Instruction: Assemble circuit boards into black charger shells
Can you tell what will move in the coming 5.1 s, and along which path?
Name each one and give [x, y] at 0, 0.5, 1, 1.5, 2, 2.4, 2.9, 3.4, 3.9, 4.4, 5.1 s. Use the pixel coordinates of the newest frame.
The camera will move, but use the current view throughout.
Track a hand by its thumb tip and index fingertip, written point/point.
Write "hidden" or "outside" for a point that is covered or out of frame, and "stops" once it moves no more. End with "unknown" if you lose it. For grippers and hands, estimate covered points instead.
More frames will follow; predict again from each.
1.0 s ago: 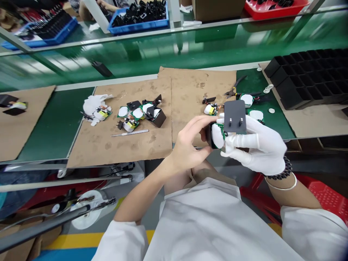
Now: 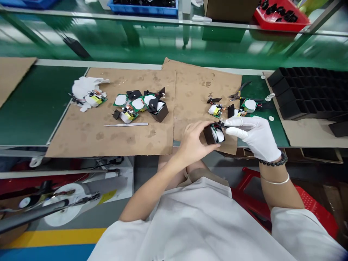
black charger shell: [211, 135] [210, 130] [215, 130] [218, 128] [218, 129] [218, 130] [219, 129] [217, 129] stops
circuit board with plug cap: [218, 133] [215, 126] [220, 126] [220, 125] [219, 125] [219, 127] [220, 127] [219, 126] stops
left hand: [218, 145]/[214, 124] [215, 135]/[209, 122] [194, 136]/[193, 124] [218, 128]/[222, 117] [223, 131]/[224, 121] [219, 126]/[224, 123] [221, 129]/[220, 124] [218, 126]/[216, 122] [218, 124]/[212, 120] [218, 126]/[211, 122] [219, 131]/[218, 128]
right hand: [223, 129]/[223, 123] [211, 130]/[213, 127] [217, 134]/[217, 127] [216, 135]/[220, 121] [214, 134]/[213, 127] [213, 134]/[215, 125] [217, 134]/[222, 122] [217, 136]/[223, 122] [217, 137]/[224, 128] [219, 135]/[217, 131] [218, 136]/[216, 130]

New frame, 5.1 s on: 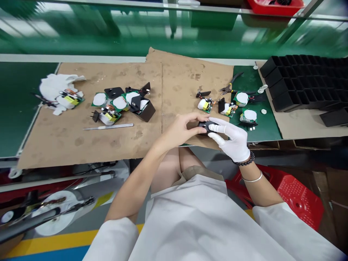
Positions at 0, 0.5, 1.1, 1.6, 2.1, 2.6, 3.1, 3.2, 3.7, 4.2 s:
black charger shell: [206, 128] [206, 129] [205, 130] [207, 127] [207, 128] [212, 126] [227, 119] [227, 119] [236, 81] [215, 43]
left hand: [209, 130]/[208, 125] [211, 130]/[206, 123] [210, 129]/[205, 124] [193, 116]/[192, 111] [195, 117]/[196, 115] [196, 121]/[197, 117] [196, 119]/[188, 120] [195, 118]/[188, 120] [202, 127]/[200, 128] [204, 130]/[204, 133]
right hand: [209, 134]/[206, 128] [207, 132]/[205, 125] [207, 134]/[202, 126] [208, 129]/[207, 124] [205, 129]/[206, 128] [210, 130]/[211, 127] [233, 117]/[214, 114] [234, 119]/[214, 114] [242, 72]/[222, 77] [214, 47]/[218, 34]

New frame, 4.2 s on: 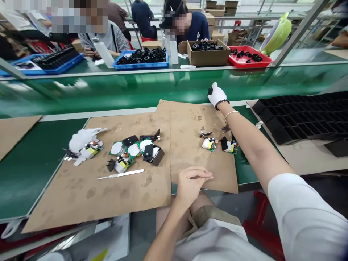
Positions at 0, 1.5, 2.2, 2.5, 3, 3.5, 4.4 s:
black charger shell: [210, 91] [179, 95] stops
row of empty black shells: [338, 148] [332, 124] [187, 126] [188, 123] stops
black charger shell: hidden hidden [184, 138] [184, 137] [196, 158] [207, 169] [215, 176]
circuit board with plug cap: [209, 143] [209, 143] [209, 143] [207, 142] [222, 135] [221, 148] [236, 186]
left hand: [212, 174]/[212, 179] [211, 171]/[205, 165] [206, 172]/[206, 173] [191, 146]/[181, 135] [200, 164]/[194, 150] [210, 173]/[201, 158] [222, 178]/[212, 181]
right hand: [210, 96]/[212, 88] [325, 125]/[335, 116] [189, 132]/[186, 120] [209, 150]/[205, 144] [229, 140]/[226, 127] [227, 147]/[220, 144] [222, 202]/[252, 202]

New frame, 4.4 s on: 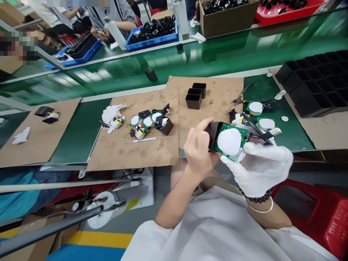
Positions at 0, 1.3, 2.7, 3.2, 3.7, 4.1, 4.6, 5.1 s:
black charger shell: [213, 135] [219, 139] [217, 144] [216, 139] [213, 142] stops
circuit board with plug cap: [231, 141] [235, 145] [230, 151] [230, 151] stops
left hand: [219, 136]/[211, 141] [227, 148]/[220, 148] [223, 149]/[217, 151] [217, 139]/[208, 144] [214, 144]/[208, 151] [217, 144]/[212, 153] [217, 145]/[211, 151] [215, 146]/[209, 152]
right hand: [217, 155]/[242, 150] [224, 159]/[251, 154] [225, 163]/[230, 163] unknown

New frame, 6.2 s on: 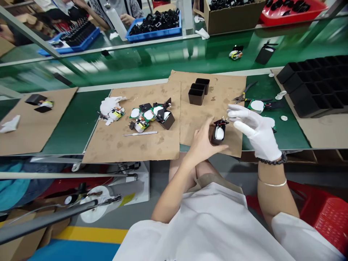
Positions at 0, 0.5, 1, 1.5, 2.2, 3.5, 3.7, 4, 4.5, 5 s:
black charger shell: [217, 136] [218, 146] [217, 132] [214, 130] [218, 128] [228, 114] [231, 115] [225, 115] [219, 69] [217, 52]
circuit board with plug cap: [220, 132] [218, 142] [221, 129] [219, 127] [222, 126] hidden hidden hidden hidden hidden
circuit board with plug cap: [236, 54] [236, 54] [236, 54] [236, 54] [236, 54] [236, 54] [236, 54] [236, 54] [155, 53] [155, 59]
left hand: [225, 145]/[217, 120] [221, 161]/[221, 124] [224, 139]/[216, 126] [222, 139]/[214, 130] [197, 136]/[196, 127] [198, 132]/[199, 128] [198, 132]/[199, 128] [198, 133]/[200, 129] [157, 60]/[159, 53] [160, 65]/[149, 55]
right hand: [229, 125]/[225, 116] [228, 138]/[218, 124] [223, 130]/[217, 119] [219, 130]/[216, 122] [221, 135]/[219, 129] [236, 110]/[230, 110] [238, 112]/[227, 113] [236, 114]/[216, 119] unknown

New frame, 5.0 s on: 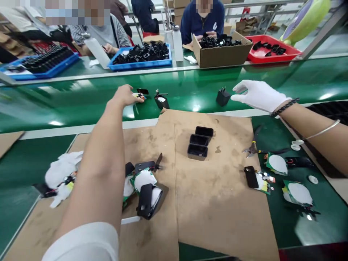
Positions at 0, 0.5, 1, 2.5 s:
circuit board with plug cap: [140, 95] hidden outside outside
black charger shell: [197, 152] [197, 152] [197, 152] [241, 224]
left hand: [147, 100]/[132, 90] [256, 193]/[253, 118] [224, 200]/[212, 179] [261, 260]/[230, 196]
right hand: [231, 97]/[234, 92] [301, 204]/[283, 164] [245, 221]/[242, 212] [315, 222]/[285, 213]

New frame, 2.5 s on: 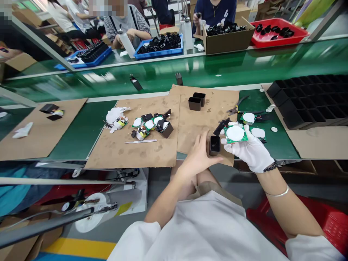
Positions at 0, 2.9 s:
black charger shell: [214, 145] [210, 158]
left hand: [221, 158]/[209, 130] [213, 163]/[223, 147]

